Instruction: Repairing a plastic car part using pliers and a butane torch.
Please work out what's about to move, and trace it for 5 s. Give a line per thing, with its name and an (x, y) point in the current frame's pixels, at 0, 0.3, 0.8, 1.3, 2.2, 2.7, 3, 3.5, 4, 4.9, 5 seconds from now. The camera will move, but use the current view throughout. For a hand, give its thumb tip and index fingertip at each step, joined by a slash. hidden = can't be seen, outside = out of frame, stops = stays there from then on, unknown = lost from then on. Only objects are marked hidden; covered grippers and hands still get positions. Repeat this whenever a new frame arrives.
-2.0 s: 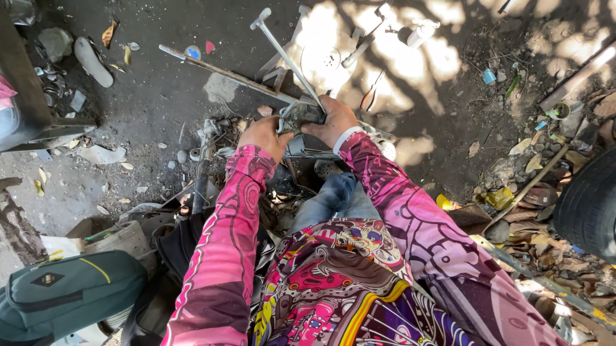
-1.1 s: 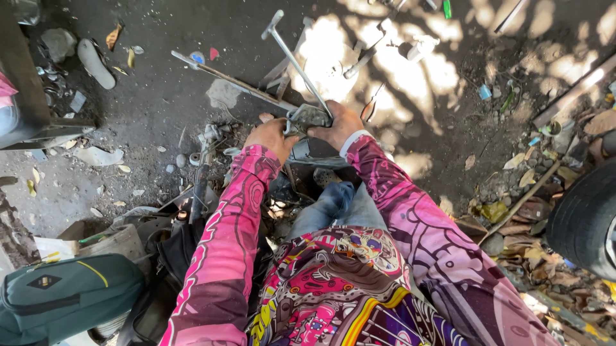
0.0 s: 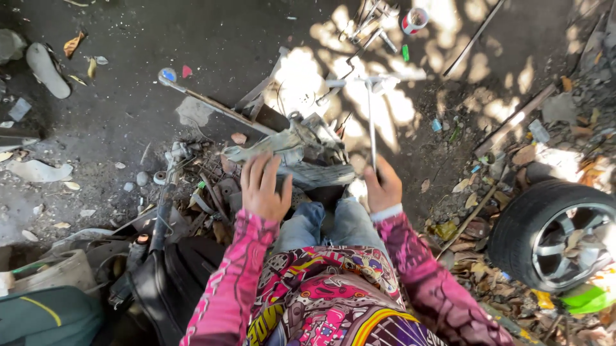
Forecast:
metal T-handle wrench: (372, 123) (393, 146) (429, 96) (391, 80) (331, 94) stops
orange-handled needle-nose pliers: (343, 125) (343, 125) (343, 125) (343, 125) (343, 125) (348, 134) (352, 117) (363, 76) (368, 30) (392, 87) (393, 87)
left hand: (288, 176)/(277, 156) (286, 210)/(278, 210) (422, 151)/(413, 150) (401, 103)/(393, 103) (337, 129)/(333, 133) (304, 117)/(299, 118) (310, 126)/(309, 130) (346, 98)/(346, 97) (374, 67)/(374, 68) (352, 107)/(348, 105) (356, 108)/(353, 108)
right hand: (368, 168)/(370, 155) (393, 190)/(391, 182) (445, 129)/(443, 132) (412, 104)/(409, 104) (341, 132)/(348, 129) (346, 138)/(350, 133) (362, 125)/(356, 124) (371, 92)/(371, 92) (378, 57)/(374, 54) (413, 97)/(388, 83) (414, 96)/(389, 83)

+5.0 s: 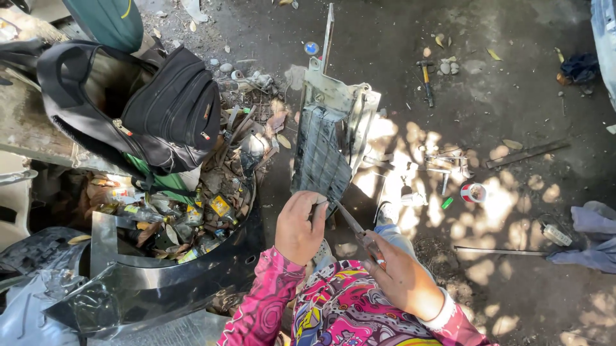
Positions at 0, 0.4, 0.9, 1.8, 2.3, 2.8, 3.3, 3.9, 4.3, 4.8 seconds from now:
orange-handled needle-nose pliers: (365, 238) (360, 242) (359, 239) (362, 236) (362, 240) (417, 238) (477, 230) (497, 231) (503, 235) (507, 243)
left hand: (324, 205)/(322, 200) (324, 209)/(321, 203) (326, 216)/(324, 210) (333, 214)/(330, 207) (336, 214)/(332, 213) (397, 214)/(400, 206) (441, 199)/(444, 195) (486, 211)/(496, 206) (502, 218)/(514, 211) (527, 238)/(526, 235)
right hand: (366, 265)/(367, 234) (363, 268)/(369, 233) (359, 257)/(365, 230) (374, 254)/(375, 231) (363, 263)/(362, 248) (415, 261)/(411, 242) (468, 252)/(461, 236) (485, 257)/(480, 224) (490, 254)/(490, 233) (497, 254)/(504, 232)

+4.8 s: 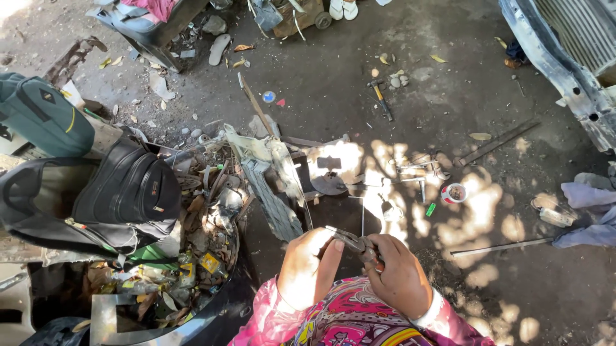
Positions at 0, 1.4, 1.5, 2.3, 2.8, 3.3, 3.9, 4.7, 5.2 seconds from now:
left hand: (339, 242)/(341, 239) (325, 233)/(322, 226) (326, 234)/(324, 226) (336, 244)/(333, 234) (336, 236)/(334, 229) (336, 237)/(334, 228) (344, 239)/(339, 233) (347, 235)/(343, 233) (349, 226)/(347, 224)
right hand: (369, 261)/(370, 237) (356, 275)/(353, 258) (354, 274)/(350, 251) (350, 271)/(353, 253) (349, 265)/(350, 243) (348, 265)/(349, 240) (353, 256)/(358, 228) (354, 252)/(360, 237) (359, 252)/(364, 235)

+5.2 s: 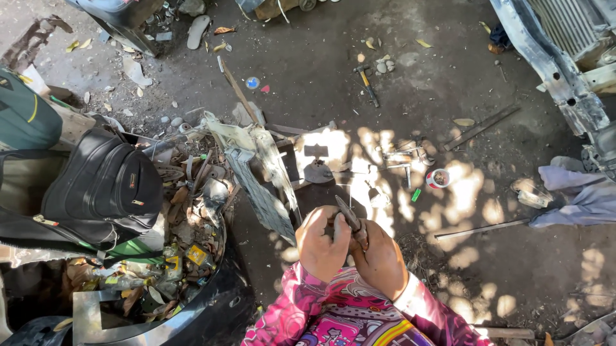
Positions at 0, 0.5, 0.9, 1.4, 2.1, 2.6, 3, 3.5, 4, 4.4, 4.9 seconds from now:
orange-handled needle-nose pliers: (358, 229) (357, 229) (383, 228) (377, 200) (371, 232) (379, 212) (384, 237) (356, 238) (353, 241) (355, 245) (357, 243)
thin metal wire piece: hidden hidden (341, 200) (349, 229) hidden hidden hidden (321, 218) (320, 222) (326, 223) (326, 226)
left hand: (341, 215)/(340, 213) (338, 207)/(341, 210) (329, 208)/(332, 209) (344, 229)/(343, 220) (354, 271)/(357, 265) (349, 256)/(349, 250) (339, 246)/(338, 240) (314, 225)/(315, 222) (316, 228)/(314, 225) (323, 229)/(324, 225) (324, 230)/(325, 228)
right hand: (352, 240)/(356, 223) (349, 248)/(349, 239) (364, 240)/(364, 236) (362, 232)/(362, 222) (362, 271)/(357, 248) (367, 254)/(364, 230) (381, 280)/(371, 264) (368, 278)/(355, 255) (360, 280)/(360, 237) (359, 277)/(362, 232) (359, 276)/(355, 251)

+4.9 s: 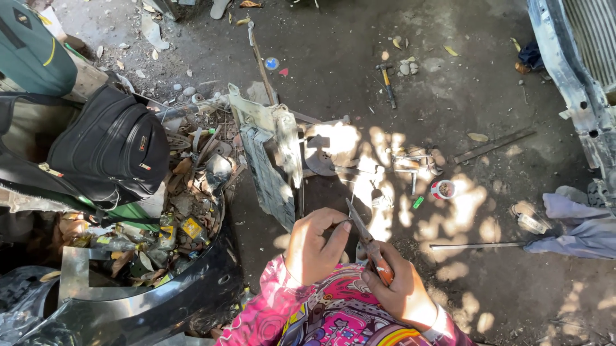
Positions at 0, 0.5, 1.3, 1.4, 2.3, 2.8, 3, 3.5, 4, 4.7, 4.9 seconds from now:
left hand: (346, 223)/(347, 222) (351, 232)/(346, 234) (348, 225)/(341, 232) (347, 225)/(342, 231) (345, 217)/(345, 216) (335, 226)/(339, 214) (334, 235)/(342, 216) (347, 222)/(346, 223) (350, 223)/(349, 224) (349, 220)/(348, 211) (347, 218)/(346, 215)
right hand: (364, 275)/(364, 250) (368, 265)/(370, 249) (364, 262)/(373, 231) (363, 262)/(372, 232) (360, 264)/(361, 250) (367, 280)/(360, 268) (366, 279)/(361, 268) (365, 270)/(370, 247) (366, 272)/(368, 243) (367, 257)/(370, 238) (366, 261)/(367, 240)

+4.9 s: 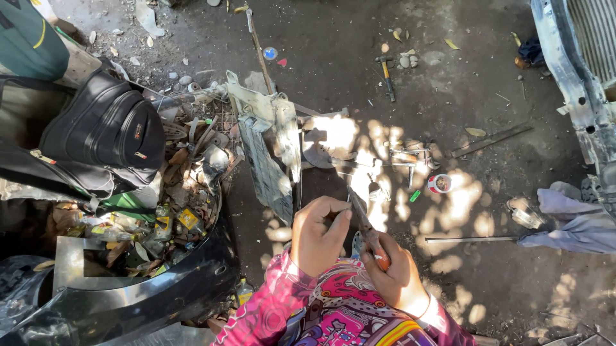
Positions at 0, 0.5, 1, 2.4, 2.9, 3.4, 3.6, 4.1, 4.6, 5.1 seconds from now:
thin metal wire piece: (350, 206) (351, 204) (345, 213) (347, 204) (343, 197) stops
left hand: (346, 212)/(346, 210) (345, 210)/(345, 210) (341, 208)/(340, 211) (346, 211)/(345, 206) (338, 200)/(342, 203) (339, 198)/(338, 198) (337, 198)/(340, 197) stops
right hand: (366, 255)/(367, 234) (364, 253)/(367, 238) (357, 264)/(359, 251) (364, 259)/(365, 234) (361, 262)/(366, 235) (359, 262)/(366, 249) (362, 263)/(363, 246) (360, 269)/(360, 243) (363, 264)/(369, 234) (365, 266)/(368, 232)

